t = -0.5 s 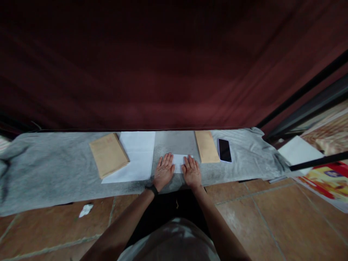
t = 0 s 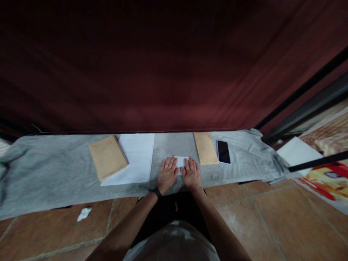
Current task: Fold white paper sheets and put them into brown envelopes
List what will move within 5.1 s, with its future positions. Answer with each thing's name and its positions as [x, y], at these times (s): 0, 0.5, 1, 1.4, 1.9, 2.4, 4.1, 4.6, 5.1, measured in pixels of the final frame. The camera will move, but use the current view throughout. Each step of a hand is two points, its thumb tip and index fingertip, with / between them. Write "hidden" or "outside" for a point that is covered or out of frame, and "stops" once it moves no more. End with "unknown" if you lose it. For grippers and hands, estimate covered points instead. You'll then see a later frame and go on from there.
folded white paper: [179, 165] [177, 166] [178, 165] [180, 158] [175, 159] [180, 162] [176, 165] [178, 166] [181, 165]
brown envelope: [108, 157] [108, 157] [108, 157] [108, 157] [108, 157] [108, 157] hidden hidden [132, 159]
left hand: [178, 169]/[177, 160] [173, 160]/[175, 158] [168, 160]/[170, 160] [166, 156]/[167, 157] [175, 168]/[172, 168] [167, 165]/[167, 161] unknown
right hand: [183, 169]/[186, 160] [183, 169]/[185, 160] [180, 179]/[181, 165] [187, 165]/[183, 165] [185, 168]/[183, 168] [190, 163]/[192, 158] [188, 169]/[187, 163] stops

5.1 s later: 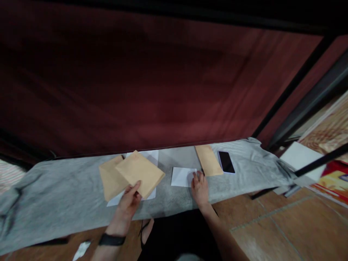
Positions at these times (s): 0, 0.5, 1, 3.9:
brown envelope: [140, 173] [160, 179] [163, 185] [165, 188]
left hand: [147, 182]/[140, 186] [166, 190]/[160, 192] [174, 200]/[172, 202] [163, 198]/[170, 179]
right hand: [195, 180]/[193, 174] [177, 187]/[177, 184] [180, 188]/[179, 186] unknown

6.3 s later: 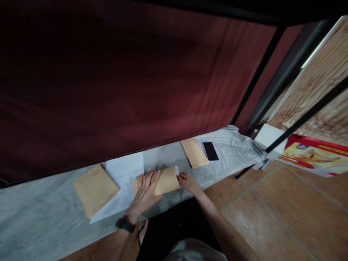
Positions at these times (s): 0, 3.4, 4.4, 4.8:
brown envelope: [157, 183] [170, 163] [167, 167] [167, 166]
left hand: [161, 193]/[159, 171] [166, 172]/[165, 168] [174, 164]/[175, 156] [169, 188]/[171, 177]
right hand: [178, 176]/[178, 184] [185, 172]/[184, 168] [178, 180]/[174, 175] [180, 181]/[175, 175]

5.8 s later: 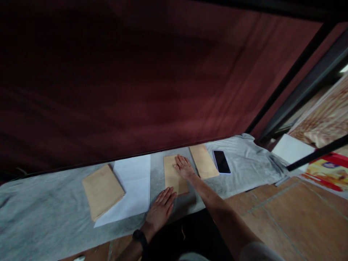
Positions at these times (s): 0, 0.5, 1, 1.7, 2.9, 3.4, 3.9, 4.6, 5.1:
brown envelope: [176, 175] [174, 175] [175, 173] [175, 174] [175, 175] [177, 166] [179, 174] stops
left hand: [171, 205]/[177, 194] [172, 206]/[177, 195] [179, 185]/[181, 175] [180, 185]/[182, 175] [169, 194]/[165, 180] [178, 179]/[176, 173] [177, 190]/[173, 179] [184, 170]/[184, 162] [186, 171]/[189, 164]
right hand: [176, 166]/[176, 158] [179, 186]/[178, 174] [181, 204]/[178, 191] [181, 200]/[178, 190] [182, 201]/[180, 191] [186, 183]/[185, 186] [184, 191]/[181, 197] [180, 204]/[181, 189] [180, 204]/[181, 189]

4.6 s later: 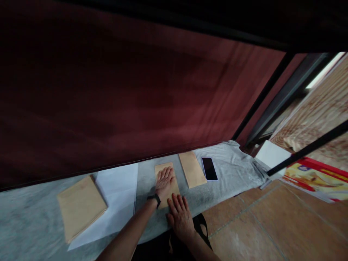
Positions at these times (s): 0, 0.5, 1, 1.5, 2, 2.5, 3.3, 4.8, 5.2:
brown envelope: [167, 184] [167, 184] [167, 184] [166, 185] [165, 183] [167, 184] [165, 183] [193, 168] [192, 168]
left hand: [173, 178]/[173, 170] [174, 180]/[178, 172] [172, 206]/[174, 193] [170, 222]/[172, 205] [167, 220]/[173, 204] [164, 215]/[169, 204] unknown
right hand: [167, 215]/[168, 200] [167, 215]/[168, 200] [171, 213]/[169, 203] [170, 202]/[168, 192] [167, 183]/[170, 173] [179, 210]/[176, 199] [178, 194]/[180, 194] [210, 183]/[206, 183] [210, 183]/[206, 182]

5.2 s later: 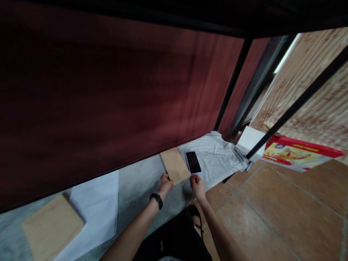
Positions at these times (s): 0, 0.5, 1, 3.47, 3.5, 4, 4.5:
left hand: [174, 181]/[172, 177] [174, 181]/[172, 177] [175, 182]/[173, 178] [171, 168]/[173, 166] [171, 168]/[173, 166] [168, 173]/[168, 168] [128, 220]/[131, 206]
right hand: [193, 177]/[189, 176] [193, 177]/[190, 176] [193, 178]/[191, 176] [179, 162]/[178, 163] [179, 163]/[178, 164] [180, 166]/[180, 163] [160, 210]/[157, 200]

